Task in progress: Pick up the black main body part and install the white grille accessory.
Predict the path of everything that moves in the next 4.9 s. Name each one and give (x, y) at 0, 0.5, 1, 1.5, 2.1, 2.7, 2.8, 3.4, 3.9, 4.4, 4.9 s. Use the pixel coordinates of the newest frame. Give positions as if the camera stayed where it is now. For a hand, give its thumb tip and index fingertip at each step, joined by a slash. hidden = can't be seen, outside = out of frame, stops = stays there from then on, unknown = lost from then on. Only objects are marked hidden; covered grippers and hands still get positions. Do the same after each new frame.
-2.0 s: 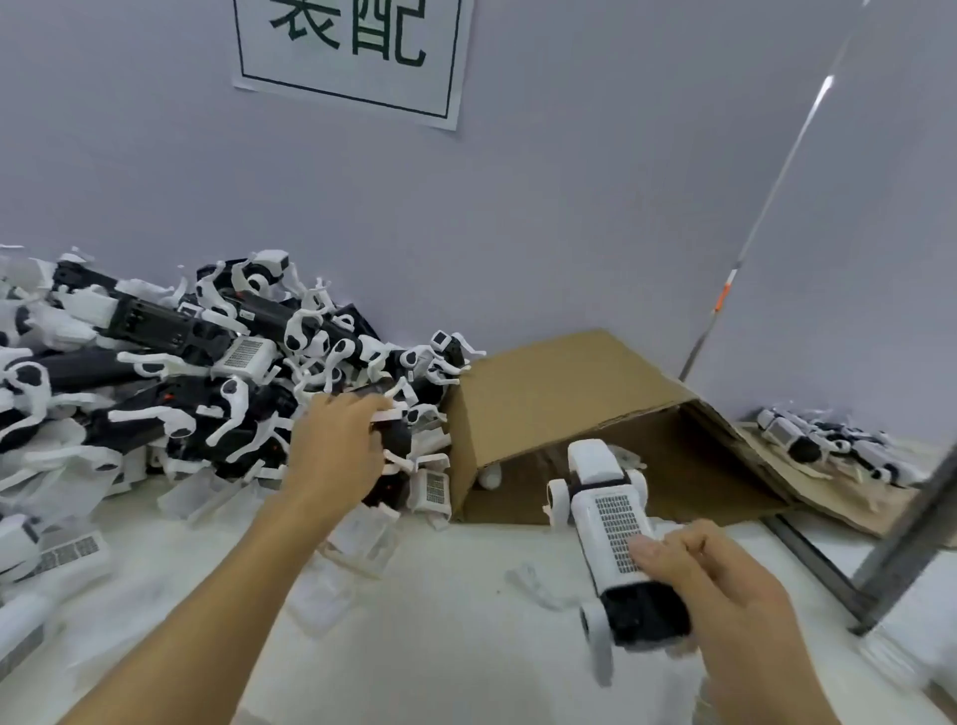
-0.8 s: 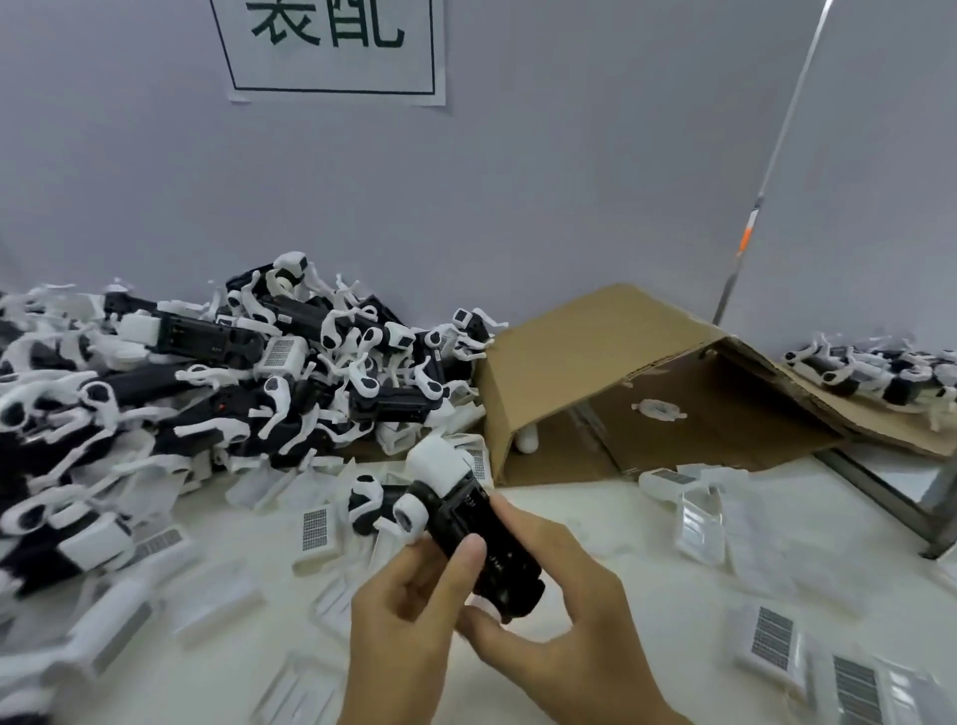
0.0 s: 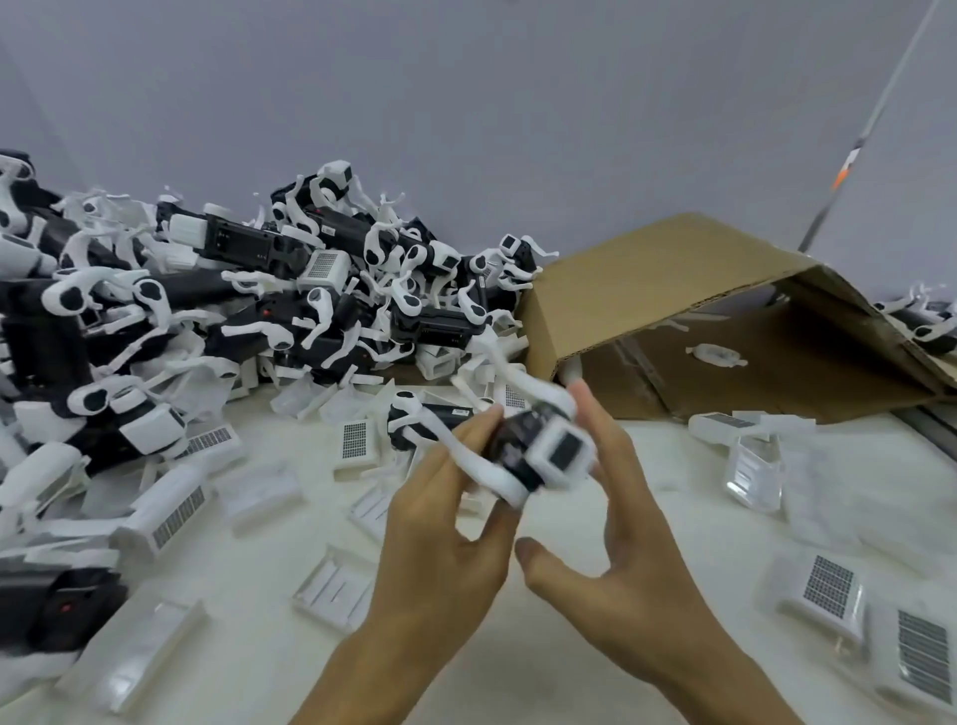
black robot dog body with white legs: (523, 441) (577, 481) (458, 425) (494, 443) (495, 439) (487, 438) (490, 440) (330, 397) (394, 382) (441, 402) (507, 445)
white grille cover: hidden hidden hidden (423, 467) (423, 467) (423, 467) (423, 467) (423, 467) (482, 482) (526, 444) (539, 471)
left hand: (524, 482)/(517, 425) (556, 503)/(520, 415) (440, 418)/(485, 407) (471, 442)/(536, 433) (468, 437)/(537, 432) (463, 435)/(531, 438) (457, 440)/(525, 440) (365, 369)/(370, 368) (389, 388)/(311, 357) (436, 413)/(429, 340) (562, 497)/(519, 380)
right hand: (508, 544)/(557, 391) (528, 511)/(574, 420) (576, 477)/(557, 417) (484, 546)/(496, 505) (481, 540)/(493, 483) (477, 540)/(501, 507) (478, 537)/(502, 499) (488, 558)/(457, 485) (505, 484)/(500, 483) (570, 440)/(534, 431) (569, 434)/(544, 419)

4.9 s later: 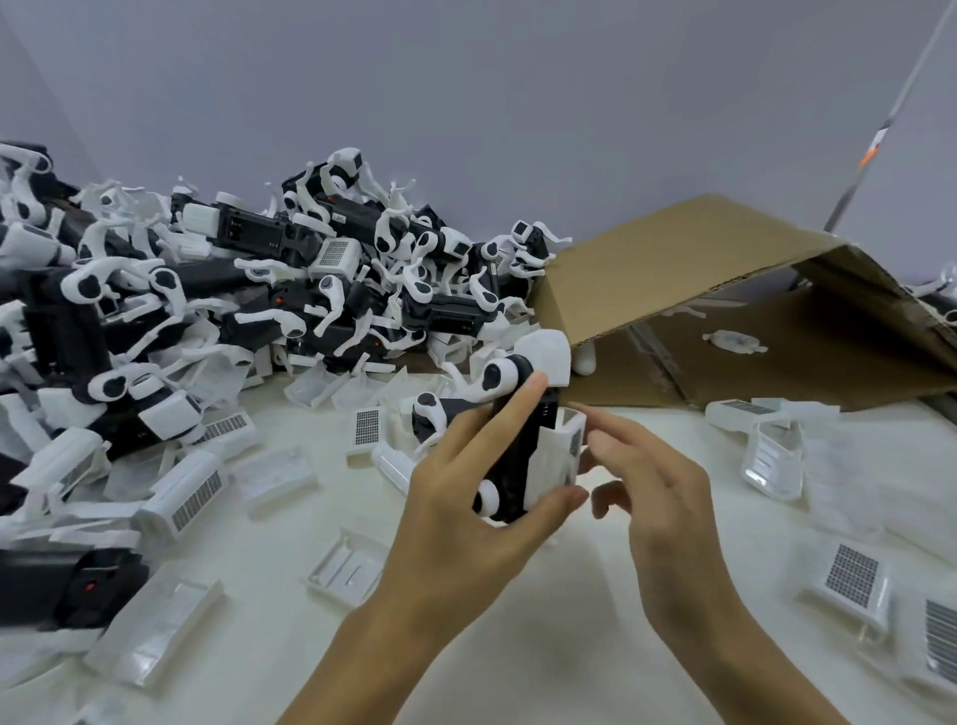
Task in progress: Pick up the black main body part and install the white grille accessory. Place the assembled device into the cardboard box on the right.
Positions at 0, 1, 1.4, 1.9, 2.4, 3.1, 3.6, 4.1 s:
black robot dog body with white legs: (520, 433) (547, 428) (533, 437) (549, 449) (538, 435) (694, 379) outside hidden
black robot dog body with white legs: (446, 419) (446, 419) (446, 419) (446, 419) (446, 419) (516, 441) (527, 437) (539, 432)
white grille cover: (556, 456) (566, 441) (534, 446) (547, 456) (532, 441) (748, 320) hidden hidden
left hand: (577, 486)/(533, 366) (543, 451)/(520, 356) (538, 446)/(498, 355) (559, 457)/(512, 360) (541, 439)/(499, 362) (473, 428)/(479, 424) unknown
right hand: (584, 422)/(559, 406) (546, 457)/(577, 402) (568, 435)/(557, 404) (576, 438)/(537, 439) (553, 445)/(540, 410) (697, 381)/(713, 400) (890, 266)/(834, 297) (512, 498)/(523, 436)

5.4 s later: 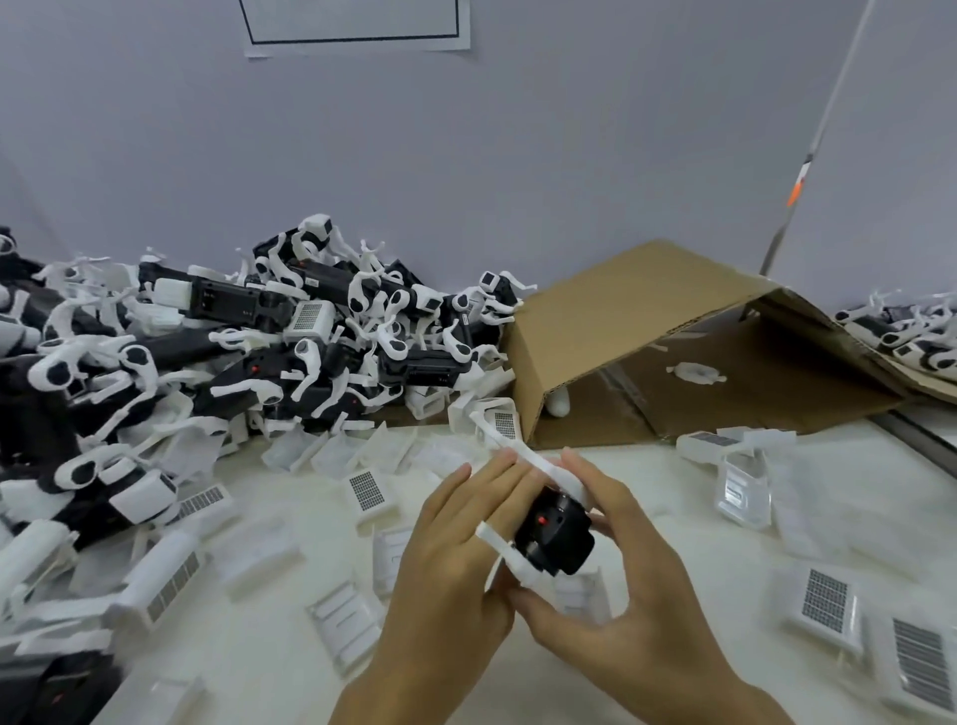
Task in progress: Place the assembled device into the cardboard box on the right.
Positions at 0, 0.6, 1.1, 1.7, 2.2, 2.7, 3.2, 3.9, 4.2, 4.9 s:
black robot dog body with white legs: (546, 523) (546, 494) (509, 471) (516, 491) (521, 487) (516, 490) (536, 454) (442, 464) (524, 528) (548, 530)
white grille cover: (583, 596) (583, 596) (583, 596) (583, 596) (583, 596) (583, 596) (583, 596) (563, 558) (584, 526) (569, 518)
left hand: (493, 555)/(535, 467) (481, 497)/(516, 487) (493, 488)/(492, 451) (525, 487)/(515, 450) (508, 489)/(530, 448) (503, 485)/(525, 448) (484, 474)/(522, 458) (449, 472)/(455, 466) (529, 514)/(543, 498) (533, 505)/(561, 491)
right hand: (511, 594)/(552, 449) (508, 605)/(570, 506) (509, 585)/(553, 457) (523, 548)/(523, 480) (526, 579)/(519, 489) (517, 566)/(522, 479) (559, 547)/(572, 461) (577, 543)/(561, 528) (605, 490)/(570, 476) (561, 535)/(564, 481)

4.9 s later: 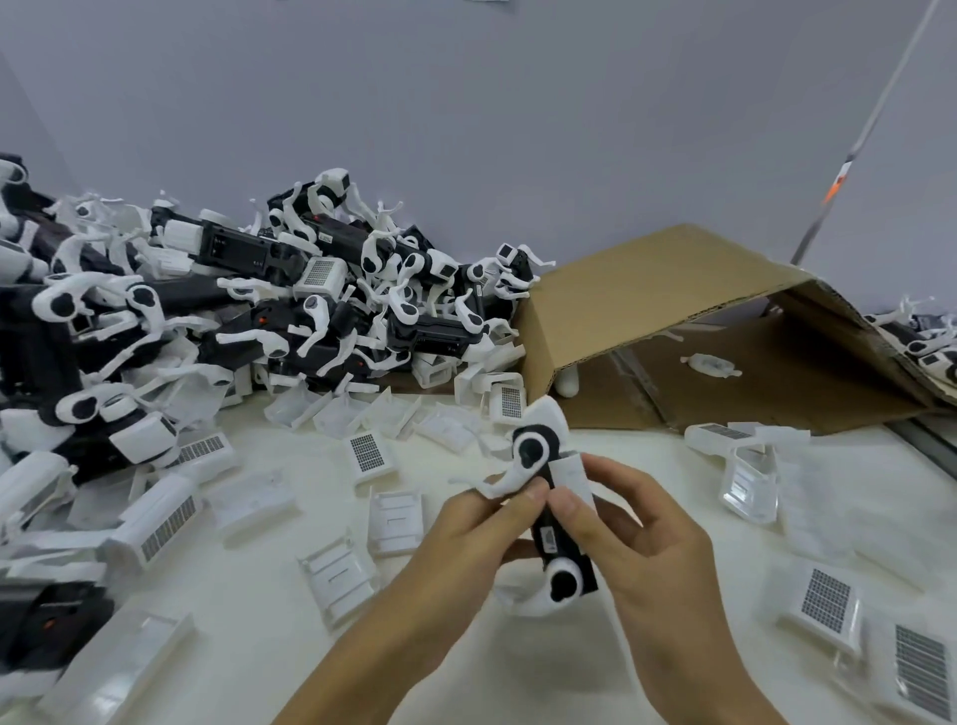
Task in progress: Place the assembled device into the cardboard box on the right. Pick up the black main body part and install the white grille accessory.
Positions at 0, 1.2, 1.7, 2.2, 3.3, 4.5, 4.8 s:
black robot dog body with white legs: (552, 505) (567, 503) (544, 489) (586, 508) (915, 332) stops
black robot dog body with white legs: (431, 335) (431, 335) (431, 335) (431, 335) (423, 335) (581, 450) (548, 496)
white grille cover: (574, 496) (572, 513) (535, 494) (556, 495) hidden hidden hidden
left hand: (537, 480)/(567, 469) (562, 490)/(590, 490) (541, 463)/(551, 460) (454, 434)/(472, 463) (382, 404)/(410, 351) (575, 515)/(564, 412) (532, 476)/(567, 479)
right hand: (565, 511)/(572, 458) (592, 488)/(546, 478) (551, 496)/(547, 453) (554, 516)/(578, 491) (632, 440)/(613, 461) (554, 457)/(539, 443) (574, 453)/(510, 468)

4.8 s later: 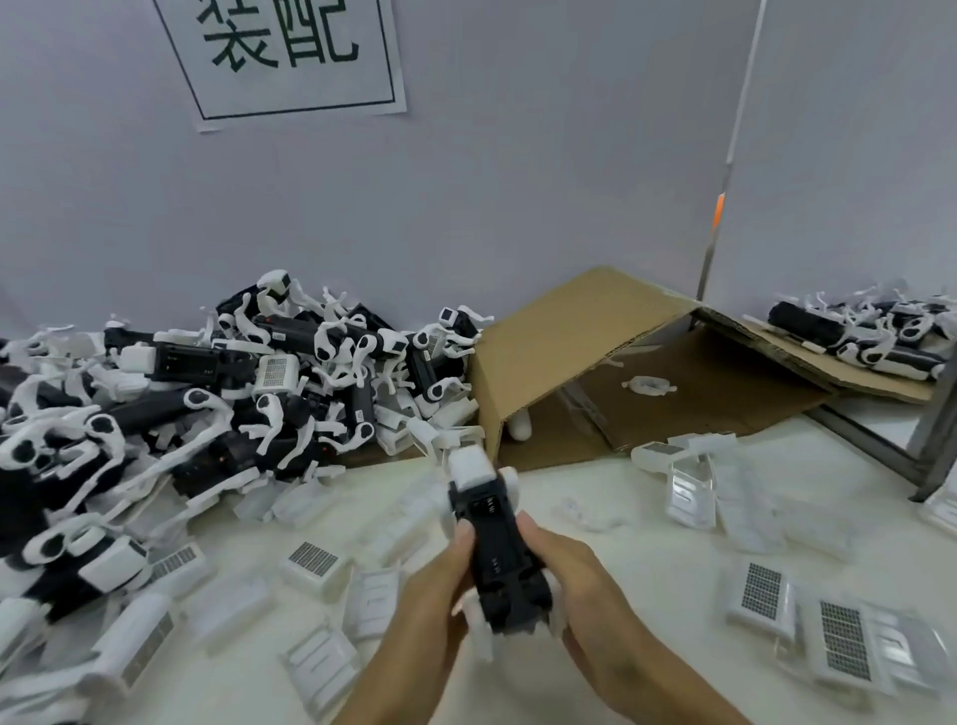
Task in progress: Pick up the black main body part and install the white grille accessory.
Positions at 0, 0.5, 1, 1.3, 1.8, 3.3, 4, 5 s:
black robot dog body with white legs: (498, 546) (444, 536) (461, 528) (480, 552) (497, 558) (433, 542) (435, 533) (508, 530)
white grille cover: (314, 564) (314, 564) (314, 564) (314, 564) (314, 564) (314, 564) (314, 564) (346, 494)
left hand: (478, 531)/(516, 525) (458, 542)/(471, 520) (487, 538)/(485, 520) (445, 584)/(450, 502) (464, 591)/(467, 510) (408, 522)/(467, 528) (419, 515)/(450, 512) (371, 522)/(331, 459)
right hand: (514, 502)/(461, 526) (430, 632)/(461, 517) (460, 617)/(471, 543) (451, 616)/(492, 483) (457, 612)/(492, 509) (430, 641)/(436, 583) (442, 595)/(470, 499) (523, 521)/(482, 538)

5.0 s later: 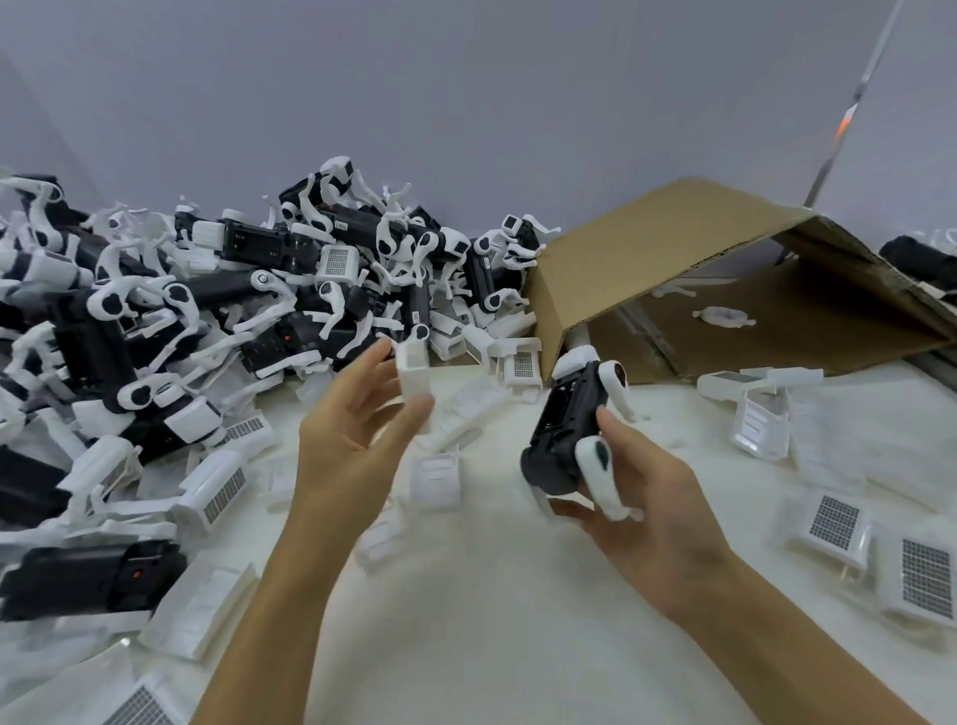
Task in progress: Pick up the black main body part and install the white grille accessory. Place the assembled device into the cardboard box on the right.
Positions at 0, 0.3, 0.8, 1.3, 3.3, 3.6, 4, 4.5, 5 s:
black robot dog body with white legs: (571, 426) (548, 431) (548, 436) (566, 456) outside hidden hidden hidden hidden
black robot dog body with white legs: (284, 344) (284, 344) (284, 344) (284, 344) hidden (601, 406) (572, 399) (551, 425) (539, 416)
white grille cover: (413, 369) (524, 439) (533, 442) (566, 471) hidden hidden hidden hidden hidden
left hand: (431, 405)/(394, 342) (543, 456)/(523, 397) (557, 442)/(563, 429) (558, 456)/(572, 442) unknown
right hand: (589, 417)/(542, 432) (559, 435)/(516, 414) (560, 444)/(525, 427) (583, 430)/(552, 427) (899, 188)/(842, 230) (598, 382)/(578, 413) (604, 461)/(580, 386) (533, 493)/(554, 415) (539, 508)/(585, 384)

